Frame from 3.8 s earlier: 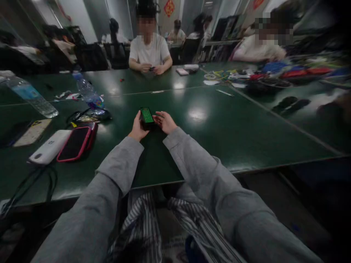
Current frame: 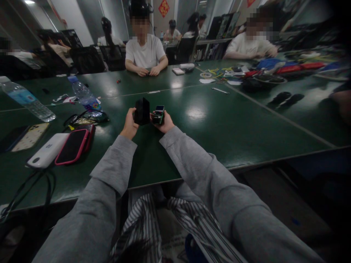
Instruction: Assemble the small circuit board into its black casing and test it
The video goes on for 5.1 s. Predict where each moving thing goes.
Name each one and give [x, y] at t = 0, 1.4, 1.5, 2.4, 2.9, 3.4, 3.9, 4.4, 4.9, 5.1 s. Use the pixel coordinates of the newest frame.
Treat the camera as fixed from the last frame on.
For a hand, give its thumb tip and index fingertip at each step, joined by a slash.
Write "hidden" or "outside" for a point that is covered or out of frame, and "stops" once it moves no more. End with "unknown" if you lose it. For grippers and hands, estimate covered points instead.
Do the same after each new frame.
black plastic casing: [142, 112] [141, 117] [141, 117] [147, 119] [147, 119] [139, 119] stops
small green circuit board: [159, 115] [157, 115] [157, 115] [155, 117] [153, 119] [140, 112] [139, 114] [140, 115] stops
left hand: [137, 108]/[140, 108] [138, 110]/[147, 110] [138, 110]/[147, 110] [143, 111]/[142, 112] [146, 113]/[142, 112] [136, 112]/[143, 111] stops
right hand: [164, 109]/[154, 110] [162, 109]/[153, 110] [162, 109]/[152, 110] [158, 106]/[152, 110] [153, 109]/[154, 111] [155, 104]/[152, 108] [161, 110]/[155, 113] stops

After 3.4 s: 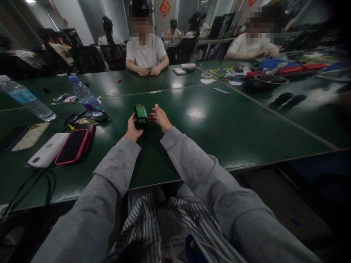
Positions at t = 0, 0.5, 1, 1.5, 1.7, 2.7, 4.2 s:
black plastic casing: [140, 119] [140, 121] [140, 121] [141, 121] [141, 121] [145, 117] [150, 114]
small green circuit board: [141, 112] [140, 114] [141, 115] [142, 115] [143, 115] [150, 115] [157, 117]
left hand: [137, 112]/[143, 111] [136, 113]/[142, 111] [136, 112]/[143, 112] [137, 112]/[143, 111] [138, 112]/[143, 112] [144, 112]/[144, 112] [150, 114]/[146, 108]
right hand: [156, 104]/[152, 108] [162, 110]/[155, 113] [162, 110]/[155, 112] [163, 110]/[156, 111] [164, 110]/[156, 111] [160, 111]/[153, 112] [157, 112]/[153, 113]

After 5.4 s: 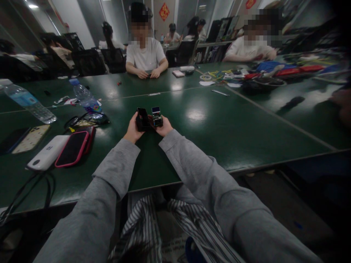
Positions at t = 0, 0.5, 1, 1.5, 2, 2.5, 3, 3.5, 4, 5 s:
black plastic casing: [142, 120] [142, 120] [143, 120] [143, 119] [144, 120] [144, 119] [141, 123] [143, 123] [143, 122] [151, 118]
small green circuit board: [157, 118] [157, 118] [158, 117] [157, 117] [156, 118] [151, 116] [141, 116] [143, 117] [145, 117] hidden
left hand: [138, 112]/[143, 115] [138, 112]/[144, 115] [140, 112]/[145, 115] [140, 113]/[146, 114] [142, 113]/[146, 114] [143, 114]/[145, 114] [137, 115]/[144, 114] [139, 116]/[145, 114] [140, 118]/[145, 116] [157, 121]/[149, 112]
right hand: [160, 115]/[151, 112] [159, 116]/[151, 113] [159, 116]/[153, 112] [158, 115]/[152, 113] [159, 115]/[154, 113] [155, 110]/[156, 107] [159, 111]/[156, 111] [158, 116]/[155, 115] [156, 117]/[154, 115] [159, 113]/[151, 116]

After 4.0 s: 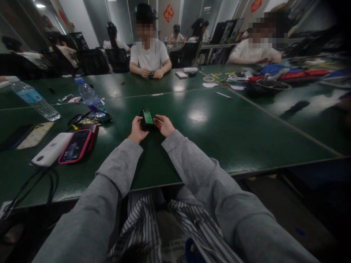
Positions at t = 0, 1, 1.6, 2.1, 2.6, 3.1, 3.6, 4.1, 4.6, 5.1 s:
black plastic casing: [146, 122] [154, 118] [150, 115] [146, 120] [147, 120] [147, 120] [148, 120] [150, 121] stops
small green circuit board: [148, 117] hidden [162, 118] [163, 118] [162, 118] [162, 119] [161, 119] [159, 118] [157, 118] [156, 120]
left hand: [143, 117]/[148, 116] [160, 121]/[152, 112] [151, 115]/[146, 110] [143, 114]/[147, 115] unknown
right hand: [159, 117]/[157, 115] [162, 114]/[154, 116] [166, 114]/[159, 113] stops

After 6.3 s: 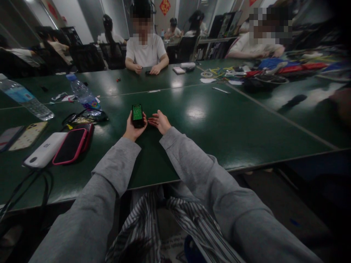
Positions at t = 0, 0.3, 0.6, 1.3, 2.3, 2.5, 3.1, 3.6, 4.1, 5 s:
black plastic casing: [138, 120] [145, 119] [150, 117] [150, 117] [144, 113] [144, 117] [145, 117] [145, 118] [146, 118] [139, 121]
small green circuit board: [137, 113] [147, 115] hidden hidden [158, 115] [158, 115] [156, 116] [157, 116] [157, 116] [139, 114]
left hand: [134, 111]/[143, 110] [143, 111]/[149, 111] [150, 116]/[151, 114] unknown

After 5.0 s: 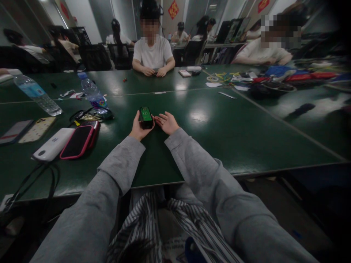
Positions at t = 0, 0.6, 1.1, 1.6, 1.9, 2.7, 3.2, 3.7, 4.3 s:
black plastic casing: [145, 121] [148, 119] [149, 120] [154, 118] [158, 120] [153, 112] [147, 117] stops
small green circuit board: [145, 114] [148, 114] [150, 115] [159, 118] [160, 117] [163, 115] stops
left hand: [140, 109]/[149, 112] [150, 116]/[153, 112] [152, 117]/[156, 113] [156, 113]/[155, 113] [157, 116]/[155, 112] [153, 113]/[147, 105] [145, 109]/[150, 112] stops

